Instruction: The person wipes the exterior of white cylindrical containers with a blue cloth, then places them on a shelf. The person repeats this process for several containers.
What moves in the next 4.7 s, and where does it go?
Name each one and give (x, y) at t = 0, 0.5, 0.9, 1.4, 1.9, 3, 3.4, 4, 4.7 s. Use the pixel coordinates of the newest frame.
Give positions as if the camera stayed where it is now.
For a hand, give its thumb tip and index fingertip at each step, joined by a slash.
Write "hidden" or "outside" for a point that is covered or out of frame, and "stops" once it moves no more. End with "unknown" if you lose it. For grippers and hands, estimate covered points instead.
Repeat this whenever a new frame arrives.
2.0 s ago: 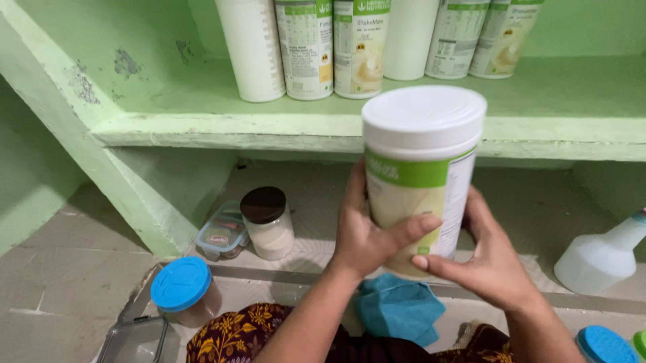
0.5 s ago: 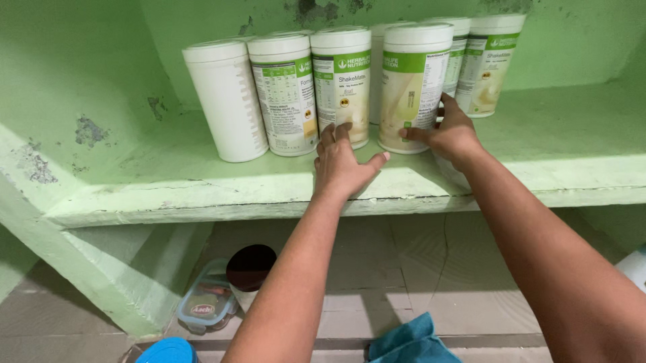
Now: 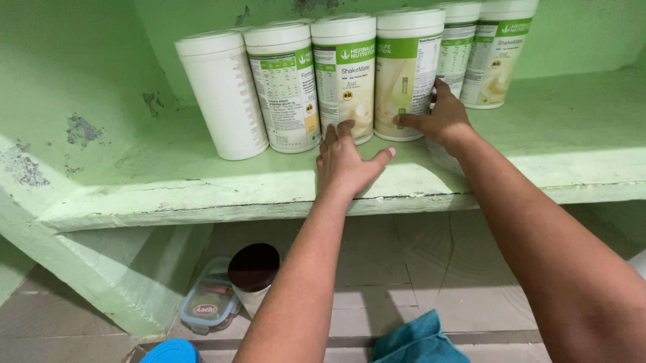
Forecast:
white canister with green and cream label: (406, 76) (407, 75) (408, 101) stops
white ShakeMate canister with green label: hidden hidden hidden hidden hidden outside outside outside (439, 313)
left hand: (390, 153)/(345, 120) (390, 156)/(348, 124) (387, 154)/(356, 127) (456, 212)/(432, 186) outside outside outside outside (448, 347)/(405, 276)
right hand: (397, 123)/(436, 82) (397, 122)/(436, 80) (408, 131)/(456, 74) (479, 214)/(502, 154) outside outside outside outside (439, 354)/(442, 292)

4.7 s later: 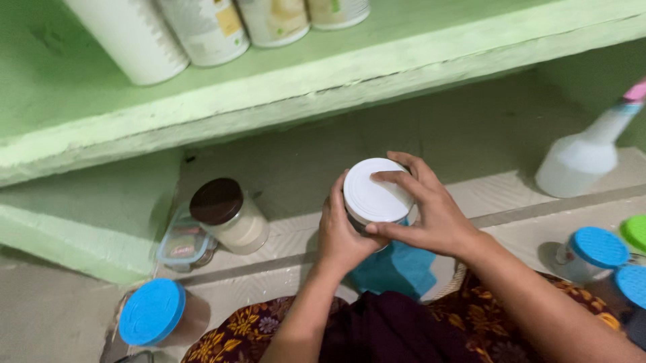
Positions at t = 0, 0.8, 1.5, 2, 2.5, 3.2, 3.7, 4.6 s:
white ShakeMate canister with green label: (376, 200) (322, 206) (319, 212) (325, 209) (326, 210) (329, 212) (331, 208) (329, 205)
blue cloth: (398, 270) (369, 267) (329, 209) (335, 196) (327, 187) (323, 204) (334, 193) (333, 212)
left hand: (390, 230)/(344, 173) (340, 219)/(297, 184) (325, 202)/(304, 182) (345, 216)/(306, 181) (347, 218)/(307, 183) (349, 221)/(311, 185) (349, 219)/(309, 185) (354, 218)/(307, 183)
right hand: (374, 232)/(376, 179) (389, 268)/(376, 253) (325, 190)/(317, 164) (336, 195)/(326, 175) (328, 187)/(325, 159) (321, 202)/(317, 179) (327, 189)/(328, 167) (353, 218)/(345, 193)

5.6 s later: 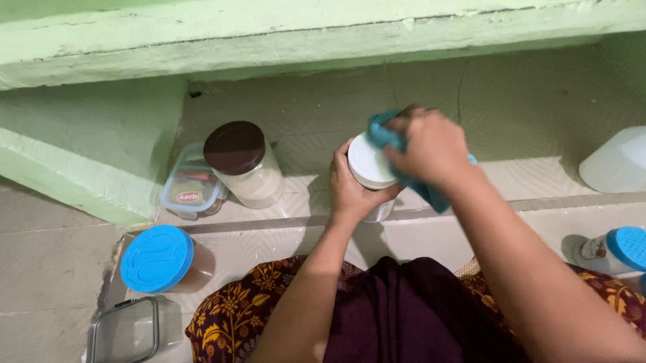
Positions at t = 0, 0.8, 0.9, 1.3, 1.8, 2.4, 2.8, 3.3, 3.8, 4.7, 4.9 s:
white ShakeMate canister with green label: (374, 173) (372, 173) (373, 170) (376, 169) (375, 182) (390, 212) (384, 207) (391, 211) (391, 208) (390, 204) (384, 199)
blue cloth: (409, 161) (391, 158) (368, 166) (390, 173) (404, 176) (425, 180) (426, 189) (426, 182) (432, 187) (433, 189) (422, 179)
left hand: (397, 184)/(350, 144) (397, 185)/(351, 143) (389, 174)/(357, 143) (398, 183)/(349, 139) (369, 171)/(340, 140) (339, 159)/(372, 158) (332, 158)/(367, 156) (378, 169)/(367, 160) (384, 165)/(360, 154) (348, 163)/(379, 162) (343, 159)/(375, 161)
right hand: (387, 157)/(385, 133) (389, 172)/(384, 143) (373, 185)/(366, 157) (395, 191)/(391, 164) (403, 168)/(407, 140) (412, 158)/(408, 140) (411, 166)/(402, 152) (413, 167)/(409, 146) (423, 167)/(417, 150) (422, 168)/(412, 150) (416, 181)/(415, 153)

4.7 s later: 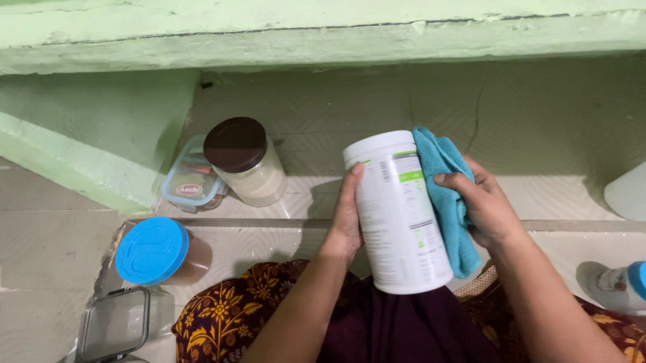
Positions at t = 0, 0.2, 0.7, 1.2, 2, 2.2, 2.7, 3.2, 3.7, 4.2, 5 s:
white ShakeMate canister with green label: (399, 213) (392, 206) (391, 203) (393, 203) (364, 188) (353, 183) (366, 181) (371, 183) (390, 176) (366, 175) (387, 173)
blue cloth: (447, 200) (435, 188) (439, 190) (445, 193) (435, 215) (429, 214) (437, 219) (432, 240) (437, 212) (427, 216) (440, 208)
left hand: (356, 166)/(390, 166) (352, 161)/(386, 164) (352, 169)/(388, 174) (356, 171)/(390, 169) (310, 167)/(354, 156) (300, 162)/(345, 149) (322, 162)/(361, 148) (339, 159)/(346, 138) (406, 191)/(365, 149) (349, 182)/(381, 172) (375, 173)/(365, 154)
right hand: (436, 177)/(427, 156) (428, 190)/(429, 160) (435, 183)/(434, 155) (439, 180)/(434, 156) (425, 201)/(412, 180) (430, 214)/(416, 187) (433, 209)/(428, 183) (433, 209)/(422, 188) (422, 217)/(442, 177) (418, 222)/(426, 184) (429, 216)/(433, 185)

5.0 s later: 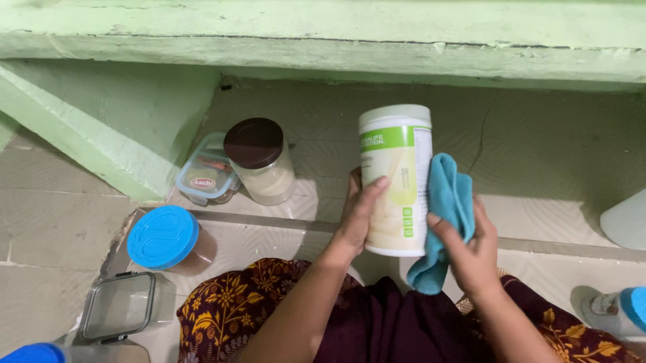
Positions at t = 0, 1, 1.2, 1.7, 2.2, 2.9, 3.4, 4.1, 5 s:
white ShakeMate canister with green label: (397, 182) (407, 193) (387, 183) (376, 180) (376, 177) (376, 181) (375, 173) (388, 175) (414, 152)
blue cloth: (445, 218) (455, 207) (459, 210) (384, 231) (403, 210) (440, 206) (446, 206) (433, 215) (464, 212)
left hand: (386, 180)/(376, 162) (399, 198)/(386, 175) (353, 171)/(386, 172) (336, 174)/(386, 175) (337, 172)/(374, 168) (355, 176)/(362, 179) (363, 176)/(375, 172) (368, 179)/(392, 170) (418, 160)/(410, 145)
right hand: (435, 224)/(440, 195) (443, 215)/(450, 186) (449, 212)/(457, 184) (389, 267)/(389, 233) (403, 250)/(406, 218) (435, 199)/(447, 178) (425, 232)/(445, 194) (431, 248)/(445, 217) (446, 243)/(482, 200)

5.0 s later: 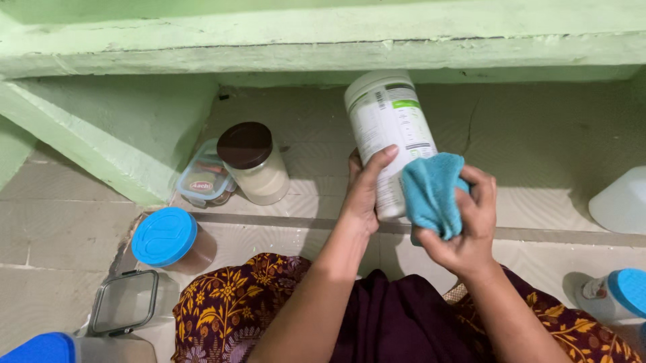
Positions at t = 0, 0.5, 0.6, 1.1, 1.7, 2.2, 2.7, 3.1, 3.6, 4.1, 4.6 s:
white ShakeMate canister with green label: (391, 144) (380, 148) (372, 143) (362, 140) (369, 158) (397, 178) (396, 186) (397, 190) (394, 188) (385, 186) (384, 186)
blue cloth: (434, 196) (435, 210) (427, 210) (415, 210) (440, 203) (453, 206) (452, 205) (450, 207) (446, 209) (433, 199) (438, 204)
left hand: (391, 151)/(389, 139) (370, 157)/(364, 144) (374, 152)/(343, 144) (356, 145)/(346, 135) (384, 179)/(333, 150) (387, 188)/(371, 163) (382, 190)/(369, 166) (397, 199)/(364, 158) (381, 189)/(372, 161) (364, 179)/(357, 164) (355, 179)/(368, 168)
right hand: (421, 225)/(447, 183) (423, 209)/(450, 183) (408, 214)/(439, 184) (407, 222)/(433, 188) (430, 209)/(435, 185) (447, 199)/(443, 169) (447, 200)/(440, 176) (440, 197)/(436, 176) (441, 204)/(437, 178) (429, 210)/(432, 183) (428, 215)/(431, 182)

